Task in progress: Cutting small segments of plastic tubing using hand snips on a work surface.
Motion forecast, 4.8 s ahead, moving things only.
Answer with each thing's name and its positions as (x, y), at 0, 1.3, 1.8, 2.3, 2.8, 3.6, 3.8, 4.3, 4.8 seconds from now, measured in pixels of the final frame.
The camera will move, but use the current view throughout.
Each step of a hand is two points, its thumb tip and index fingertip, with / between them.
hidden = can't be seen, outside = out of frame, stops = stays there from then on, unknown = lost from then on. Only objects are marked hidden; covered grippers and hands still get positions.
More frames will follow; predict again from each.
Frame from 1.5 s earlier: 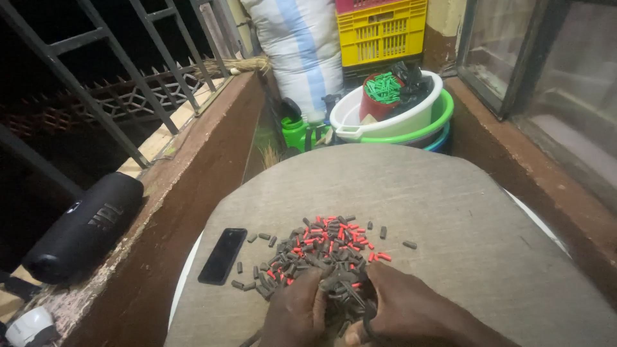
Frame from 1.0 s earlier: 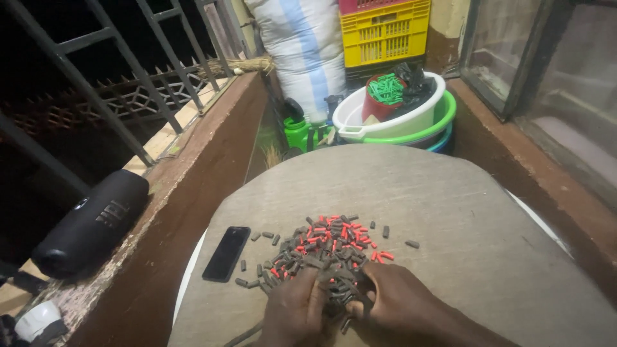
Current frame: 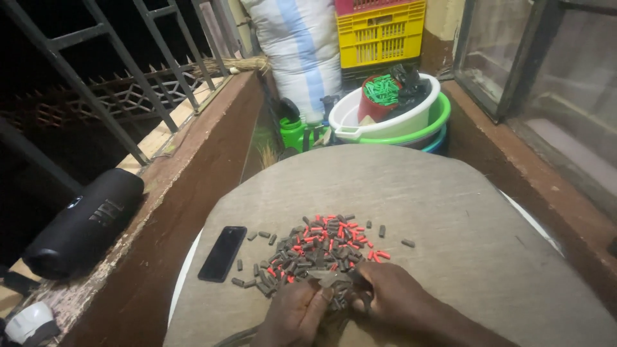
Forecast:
left hand: (328, 289)/(326, 305) (325, 279)/(321, 298) (330, 287)/(321, 309) (325, 287)/(326, 302) (322, 285)/(321, 298) (325, 282)/(320, 294) (327, 282)/(321, 298) (339, 301)/(327, 283) (325, 286)/(321, 292)
right hand: (352, 296)/(368, 296) (347, 311)/(362, 292) (348, 325)/(351, 291) (347, 293)/(363, 293) (355, 287)/(371, 287) (345, 325)/(360, 280) (345, 330)/(365, 283) (353, 295)/(370, 297) (352, 303)/(366, 292)

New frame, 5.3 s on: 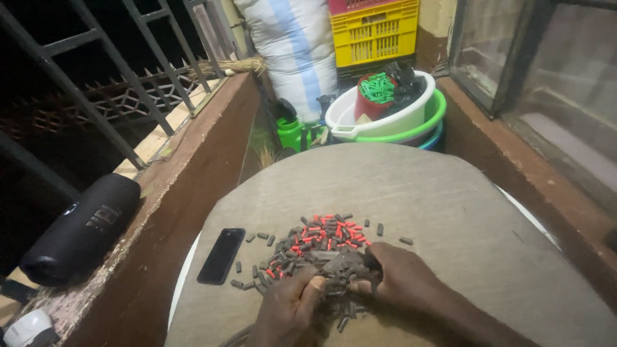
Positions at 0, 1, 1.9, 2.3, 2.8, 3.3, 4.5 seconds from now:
black-handled hand snips: (361, 268) (358, 287) (354, 287) (353, 283) (364, 265) (360, 283) (356, 285)
long dark gray plastic tubing: (241, 336) (246, 336) (246, 334) (247, 332) (241, 331) (248, 328) (249, 326)
left hand: (321, 280)/(315, 292) (324, 280)/(318, 298) (326, 286)/(320, 303) (323, 282)/(314, 305) (315, 277)/(327, 272) (322, 281)/(324, 291) (324, 287)/(328, 293)
right hand: (356, 283)/(366, 282) (342, 323)/(353, 289) (340, 317)/(352, 284) (346, 288)/(366, 286) (354, 292)/(375, 264) (349, 318)/(354, 282) (344, 310)/(363, 288)

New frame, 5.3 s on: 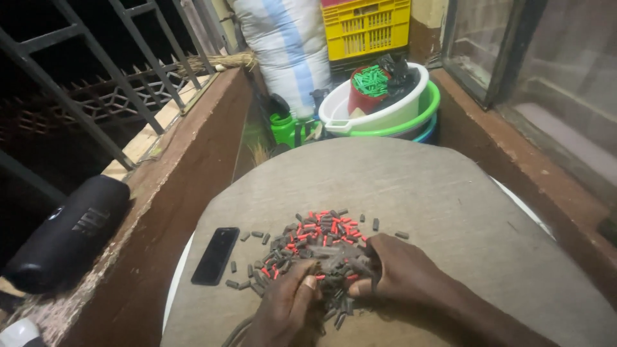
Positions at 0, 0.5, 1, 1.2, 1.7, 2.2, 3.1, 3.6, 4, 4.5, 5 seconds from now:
black-handled hand snips: (362, 264) (358, 280) (352, 283) (351, 282) (351, 286) (346, 285) (352, 288) (352, 279) (367, 271) (363, 288) (352, 294)
left hand: (311, 279)/(324, 270) (319, 285)/(324, 286) (315, 283)/(317, 295) (318, 281)/(311, 303) (336, 286)/(322, 309) (319, 286)/(301, 310) (321, 293)/(313, 309) (321, 290)/(298, 313) (312, 285)/(317, 275) (319, 288)/(316, 293) (320, 287)/(311, 304)
right hand: (350, 288)/(366, 274) (345, 316)/(360, 279) (349, 300)/(363, 287) (350, 292)/(364, 291) (343, 305)/(359, 286) (354, 297)/(362, 290) (335, 291)/(361, 292) (360, 284)/(364, 290) (360, 299)/(371, 279) (353, 324)/(362, 294) (338, 331)/(353, 295)

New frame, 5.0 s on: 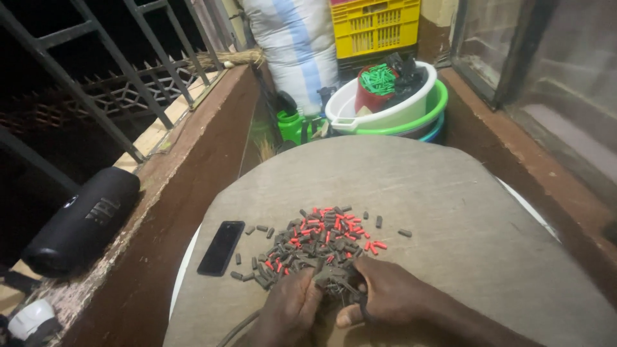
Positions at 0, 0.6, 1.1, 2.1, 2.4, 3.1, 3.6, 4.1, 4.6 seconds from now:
black-handled hand snips: (353, 286) (354, 282) (350, 278) (353, 278) (349, 281) (356, 272) (372, 259) (366, 270) (354, 285)
long dark gray plastic tubing: (244, 323) (243, 313) (247, 310) (249, 311) (245, 312) (247, 313) (247, 326) (247, 309) (243, 304)
left hand: (322, 279)/(313, 296) (320, 283)/(317, 295) (315, 280)/(311, 294) (318, 280)/(314, 285) (318, 280)/(316, 282) (321, 280)/(306, 297) (303, 269)/(317, 264) (315, 269)/(321, 271) (320, 277)/(319, 283)
right hand: (338, 321)/(354, 288) (343, 314)/(355, 286) (350, 289)/(356, 283) (347, 297)/(349, 285) (352, 290)/(358, 284) (348, 288)/(362, 291) (363, 276)/(377, 265) (356, 298)/(366, 278) (339, 319)/(344, 283)

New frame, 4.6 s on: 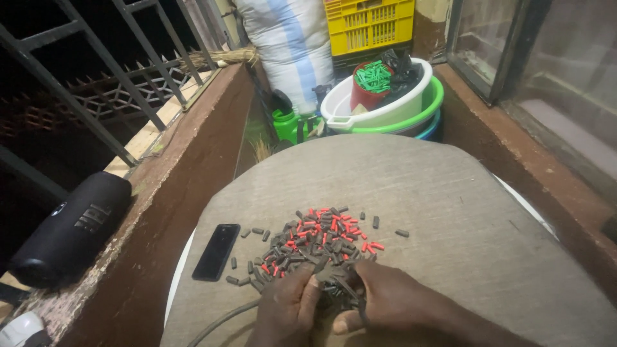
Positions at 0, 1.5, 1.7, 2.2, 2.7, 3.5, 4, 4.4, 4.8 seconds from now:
black-handled hand snips: (350, 289) (346, 285) (348, 284) (359, 275) (356, 288) (348, 285) stops
long dark gray plastic tubing: (237, 310) (231, 312) (228, 317) (238, 336) (241, 333) (238, 328) (236, 325) (238, 323) (244, 321)
left hand: (315, 281)/(314, 287) (312, 283)/(304, 303) (304, 282)/(314, 290) (307, 270)/(315, 285) (316, 284)/(322, 288) (309, 278)/(309, 292) (318, 279)/(311, 297) (312, 281)/(311, 299) (317, 287)/(314, 293)
right hand: (334, 326)/(340, 287) (349, 297)/(359, 304) (343, 303)/(357, 300) (352, 305)/(357, 291) (344, 322)/(350, 294) (339, 301)/(358, 299) (337, 309)/(346, 290) (346, 295)/(353, 295) (335, 319)/(354, 280)

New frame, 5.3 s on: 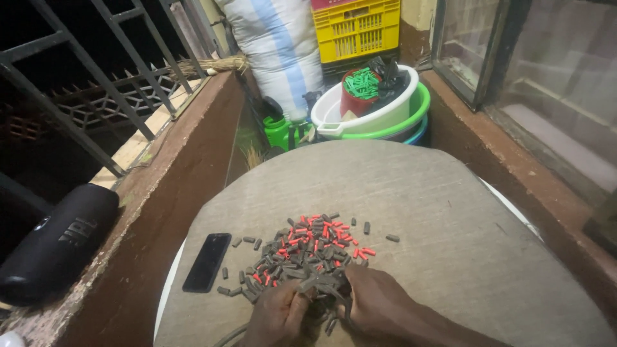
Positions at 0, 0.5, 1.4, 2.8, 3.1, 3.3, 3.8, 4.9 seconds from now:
black-handled hand snips: (337, 291) (338, 292) (353, 277) (345, 294) (343, 296) (340, 291) (342, 288) (347, 297)
long dark gray plastic tubing: (235, 332) (234, 337) outside (232, 340) (234, 337) (235, 337) outside (238, 334)
left hand: (308, 290)/(303, 303) (310, 292)/(305, 309) (299, 279)/(304, 290) (313, 289)/(307, 311) (311, 292)/(313, 300) (306, 292)/(300, 307) (306, 291)/(309, 302) (312, 291)/(313, 302)
right hand: (340, 303)/(349, 294) (342, 302)/(353, 299) (334, 301)/(360, 284) (335, 333)/(351, 299) (329, 325)/(347, 298) (339, 301)/(348, 301) (346, 302)/(351, 303) (336, 331)/(349, 291)

